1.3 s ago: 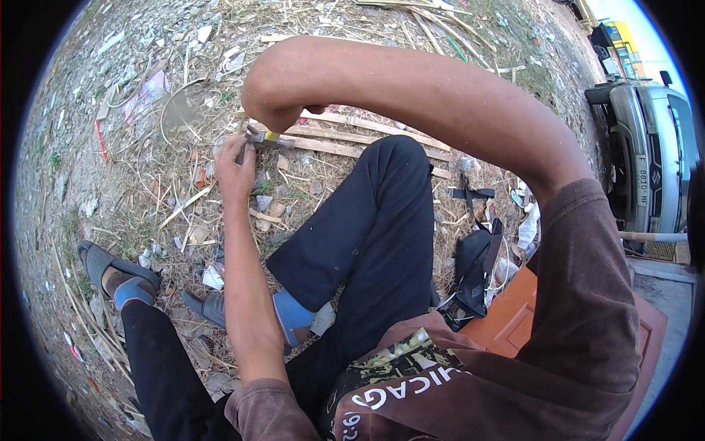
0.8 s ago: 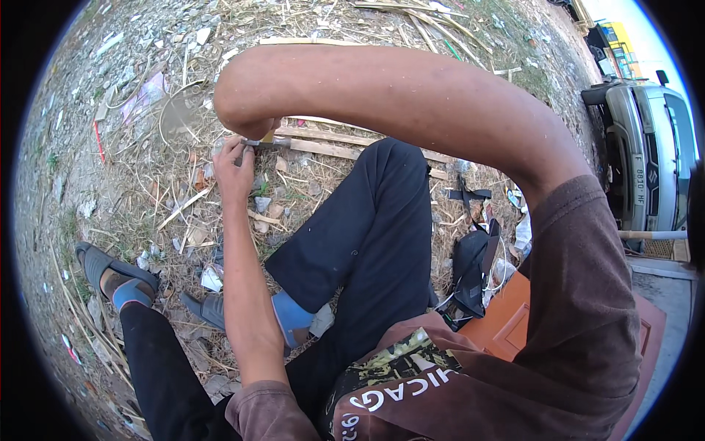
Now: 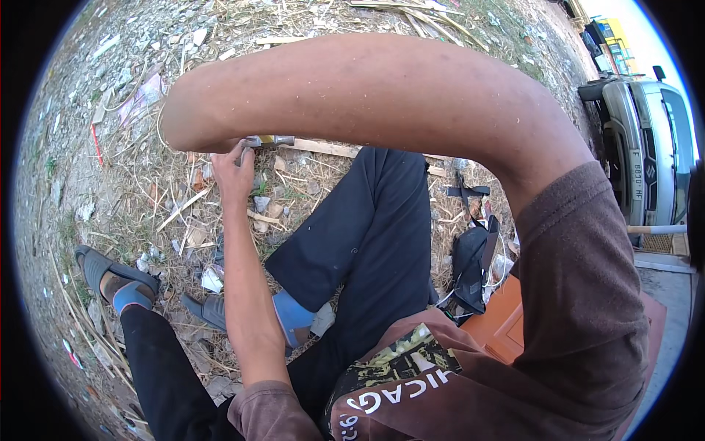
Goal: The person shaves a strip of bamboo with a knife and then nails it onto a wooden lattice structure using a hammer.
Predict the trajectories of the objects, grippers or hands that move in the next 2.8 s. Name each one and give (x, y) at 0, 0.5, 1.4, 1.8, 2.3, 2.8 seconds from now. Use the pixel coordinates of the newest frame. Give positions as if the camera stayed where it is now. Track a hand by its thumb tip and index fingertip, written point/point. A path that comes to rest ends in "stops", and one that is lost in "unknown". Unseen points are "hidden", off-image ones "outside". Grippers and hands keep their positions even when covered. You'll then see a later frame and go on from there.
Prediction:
claw hammer with yellow and black handle: (268, 139) (256, 133) (284, 116) (291, 113) (295, 112) (313, 94)
left hand: (248, 152)/(242, 141) (249, 154)/(247, 142) (244, 149)/(237, 131) (250, 145)/(242, 129) (244, 138)/(242, 131) (230, 140)/(225, 135)
right hand: (235, 118)/(221, 122) (236, 115)/(219, 119) (317, 91)/(316, 91) (327, 95)/(319, 97) (335, 101)/(322, 95) (366, 89)/(350, 79)

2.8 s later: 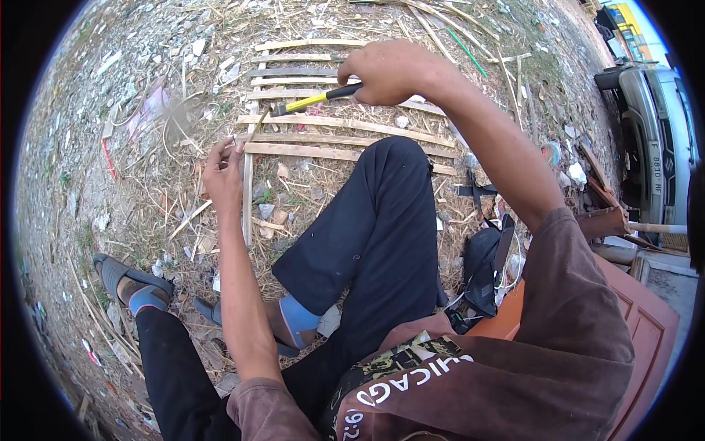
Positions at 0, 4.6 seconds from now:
claw hammer with yellow and black handle: (311, 100) (346, 94)
left hand: (236, 147)/(232, 143) (204, 168)/(201, 167)

